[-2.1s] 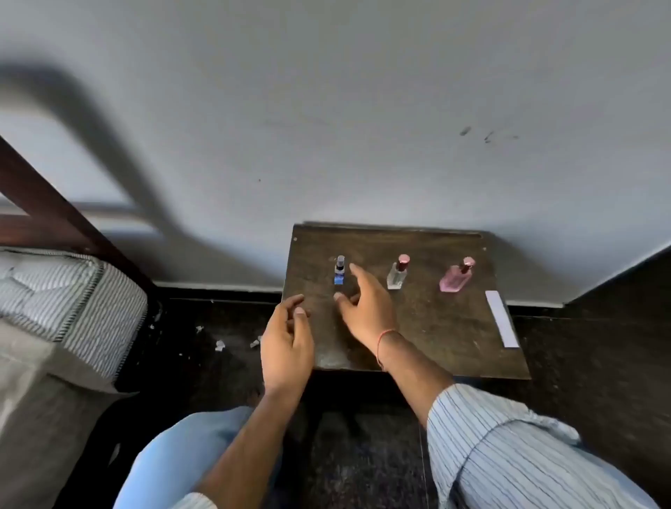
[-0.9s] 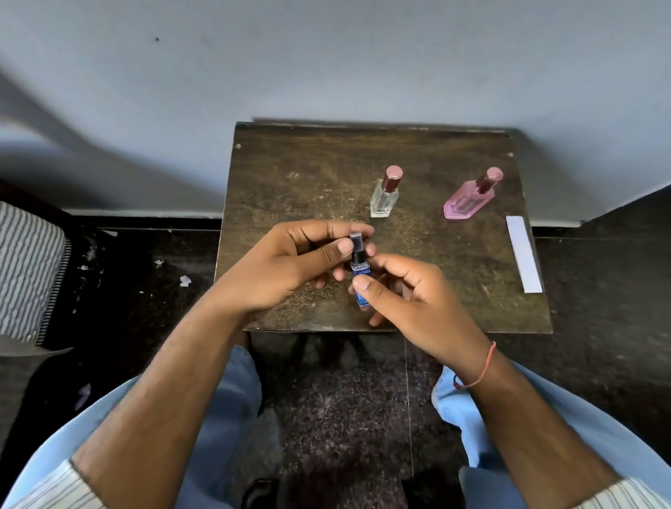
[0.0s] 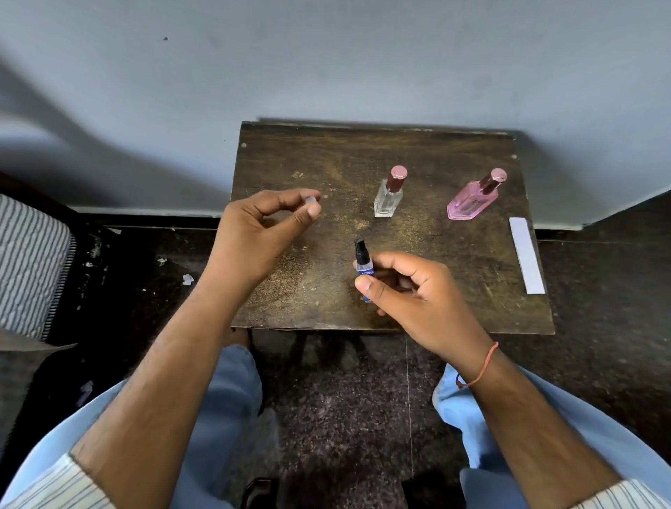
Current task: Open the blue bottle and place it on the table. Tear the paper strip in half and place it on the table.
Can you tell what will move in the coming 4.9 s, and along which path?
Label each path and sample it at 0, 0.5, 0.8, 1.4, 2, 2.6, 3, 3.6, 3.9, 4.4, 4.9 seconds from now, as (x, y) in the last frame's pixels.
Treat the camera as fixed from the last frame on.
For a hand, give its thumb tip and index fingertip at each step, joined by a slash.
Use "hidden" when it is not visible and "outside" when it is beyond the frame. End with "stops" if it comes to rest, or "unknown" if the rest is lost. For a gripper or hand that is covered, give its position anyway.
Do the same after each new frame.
small blue spray bottle: (365, 270) (378, 265) (386, 264) (383, 263) (377, 267) stops
small clear plastic cap: (311, 202) (295, 231) (294, 240) stops
stack of white paper strips: (526, 255) (526, 255) (526, 255) (526, 255) (526, 255) (535, 251) (518, 195) (376, 214) (373, 219) (382, 218) (381, 218)
left hand: (311, 209)/(312, 197) (298, 234)/(299, 221) (297, 242)/(300, 229) (298, 245)/(301, 230) (308, 209)/(306, 205) (328, 217)/(330, 213) (331, 214)/(337, 213) (358, 241)/(367, 232) (356, 239)/(365, 229) (365, 236)/(371, 219) (362, 239)/(363, 214)
right hand: (365, 284)/(361, 268) (375, 278)/(375, 257) (384, 274)/(378, 252) (382, 274)/(378, 246) (484, 258)/(493, 237) (527, 262)/(541, 251) (513, 216)/(540, 199) (389, 240)/(400, 222) (389, 242)/(395, 226) (398, 237)/(405, 221) (399, 234)/(408, 219)

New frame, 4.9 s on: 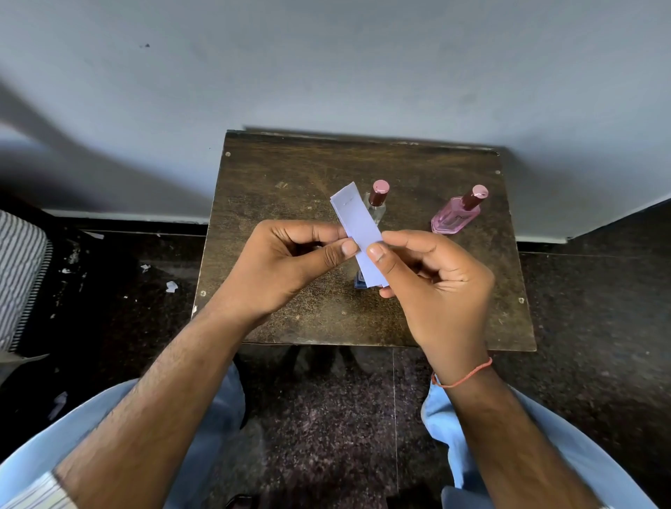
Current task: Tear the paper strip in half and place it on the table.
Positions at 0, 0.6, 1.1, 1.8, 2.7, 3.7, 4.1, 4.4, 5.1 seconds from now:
stack of white paper strips: (361, 234) (367, 238) (355, 261) (375, 291) (373, 265) (377, 255) (422, 231) (423, 254) (506, 279)
white paper strip: hidden hidden hidden (381, 294) (358, 291) (354, 299) (357, 331) (346, 286) (342, 273)
left hand: (343, 254)/(345, 228) (344, 252)/(355, 231) (339, 247)/(336, 185) (356, 272)/(364, 251) (345, 251)/(368, 273) (372, 269)/(361, 285) (384, 298)/(370, 317) (358, 257)/(356, 275) (350, 259)/(360, 231)
right hand: (380, 251)/(389, 236) (376, 256)/(372, 251) (379, 264)/(367, 280) (374, 261)/(379, 241) (396, 251)/(393, 236) (401, 250)/(399, 244) (436, 228)/(438, 236) (436, 237)/(440, 231) (515, 257)/(511, 243)

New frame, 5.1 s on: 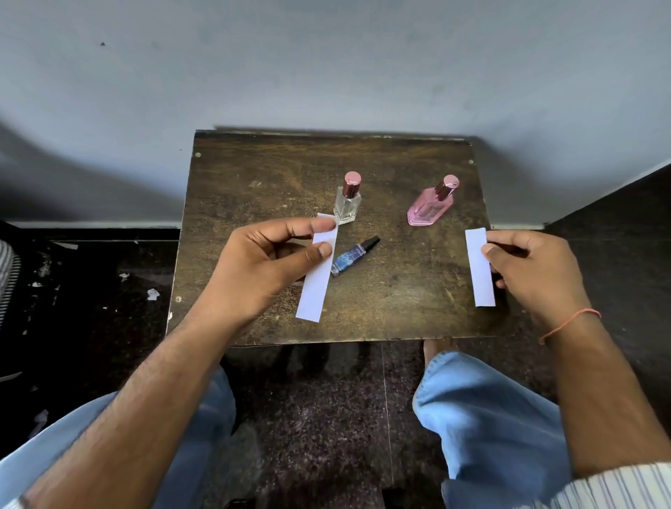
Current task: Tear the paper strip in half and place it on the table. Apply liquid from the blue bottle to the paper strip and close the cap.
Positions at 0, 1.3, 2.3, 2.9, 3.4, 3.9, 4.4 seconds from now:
small blue spray bottle: (351, 256) (348, 255) (396, 245) (393, 252) (382, 250) (382, 253) (382, 256)
white paper strip: (317, 270) (311, 261) (319, 260) (322, 263) (324, 262) (338, 271) (347, 278)
left hand: (324, 255)/(333, 226) (317, 264)/(314, 209) (320, 264)/(313, 210) (323, 269)/(320, 218) (329, 265)/(324, 212) (345, 272)/(341, 216) (351, 283)/(349, 224)
right hand: (490, 245)/(486, 231) (337, 235)/(375, 272) (405, 244)/(382, 251) (391, 232)/(369, 237) (385, 241)/(364, 240) (378, 229)/(382, 269) (369, 238)/(382, 269)

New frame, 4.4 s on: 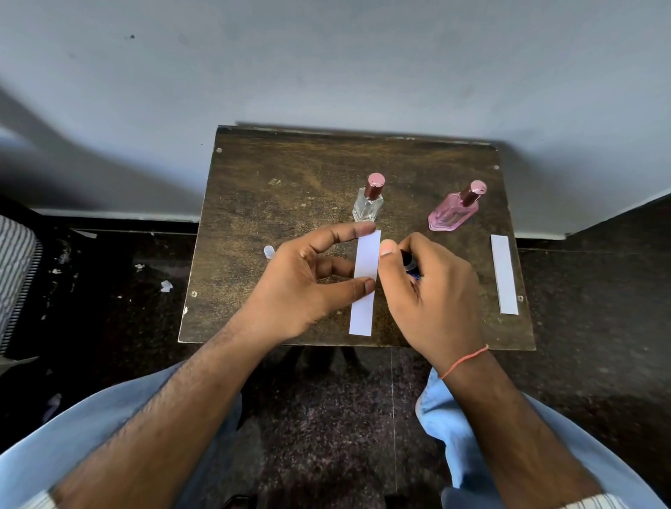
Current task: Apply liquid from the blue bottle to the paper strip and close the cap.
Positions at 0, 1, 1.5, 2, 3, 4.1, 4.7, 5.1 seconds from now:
small blue spray bottle: (409, 263) (414, 262) (410, 264) (421, 241) (397, 263) stops
white paper strip: (365, 282) (364, 286) (363, 286) (348, 273) (344, 271) (294, 258) (293, 260) (281, 262)
left hand: (369, 288)/(369, 226) (370, 288)/(370, 229) (370, 289)/(371, 231) (358, 276)/(355, 217) (353, 273)/(351, 215) (289, 265)/(288, 208) (260, 250)/(259, 217) (265, 251)/(264, 241)
right hand: (391, 243)/(402, 274) (393, 238)/(405, 276) (391, 242)/(406, 280) (406, 245)/(407, 238) (394, 276)/(394, 232) (307, 257)/(305, 228) (302, 259)/(301, 230) (289, 266)/(292, 231)

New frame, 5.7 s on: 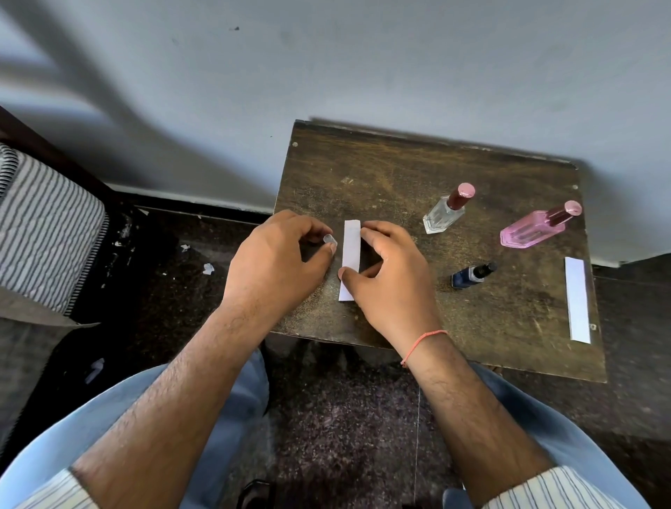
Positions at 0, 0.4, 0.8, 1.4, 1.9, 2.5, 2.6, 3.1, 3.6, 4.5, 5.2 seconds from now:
small blue spray bottle: (469, 277) (469, 277) (469, 277) (469, 277) (469, 273) (427, 274) (426, 273) (420, 269) (401, 261) (374, 220) (352, 219)
small clear plastic cap: (329, 240) (331, 243) (333, 238) (338, 237) (390, 245) (404, 256) (405, 257) (401, 255) (384, 244) (384, 202) (357, 203)
left hand: (331, 242)/(330, 234) (331, 243)/(331, 235) (336, 239)/(336, 234) (340, 233)/(334, 240) (388, 248)/(387, 240) (399, 263)/(399, 255) (398, 266)/(399, 257) (394, 264)/(398, 253) (380, 251)/(386, 239) (338, 290)/(349, 252) (343, 290)/(348, 252)
right hand: (343, 268)/(358, 227) (340, 271)/(356, 228) (357, 264)/(362, 238) (432, 328)/(483, 347) (465, 289)/(474, 268) (429, 286)/(432, 267) (429, 285)/(430, 265) (421, 278)/(423, 258) (402, 272)/(404, 255) (373, 231)/(381, 209) (355, 230)/(357, 207)

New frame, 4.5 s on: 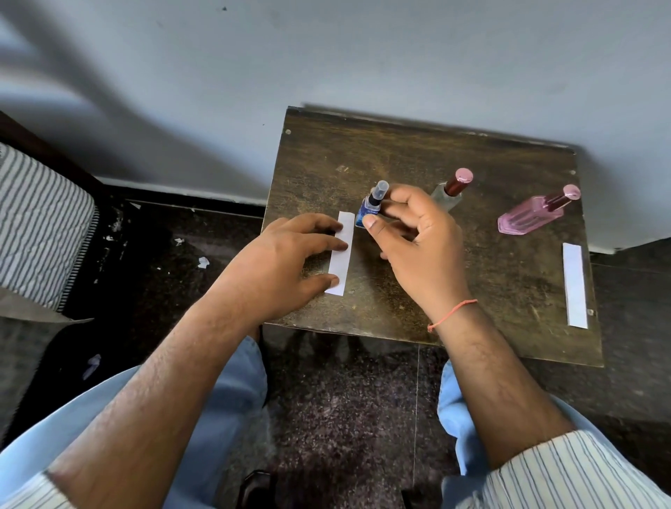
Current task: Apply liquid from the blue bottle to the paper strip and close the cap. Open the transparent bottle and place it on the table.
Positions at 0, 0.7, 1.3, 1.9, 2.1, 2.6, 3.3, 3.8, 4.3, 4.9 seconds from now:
small blue spray bottle: (370, 208) (348, 207) stops
small clear plastic cap: (381, 189) (353, 190) stops
transparent glass bottle: (445, 197) (445, 197) (445, 197) (445, 197) (445, 197) (441, 207) (426, 266) (451, 257) (439, 253) (440, 254)
metallic pink bottle cap: (459, 182) (459, 182) (459, 182) (459, 182) (459, 182) (455, 188) (427, 229) (416, 214) (307, 201) (309, 225)
left hand: (335, 280)/(346, 242) (339, 280)/(344, 241) (346, 278)/(343, 241) (393, 269)/(391, 270) (408, 266)/(403, 267) (412, 258)/(408, 260) (417, 243)/(421, 219) (414, 223)/(403, 211) (313, 206)/(311, 199) (314, 225)/(299, 193)
right hand: (370, 219)/(378, 196) (351, 219)/(353, 195) (354, 232)/(362, 197) (434, 221)/(466, 251) (436, 220)/(469, 213) (433, 215)/(448, 181) (420, 268)/(420, 241) (447, 268)/(451, 242) (434, 265)/(437, 238) (438, 278)/(444, 226)

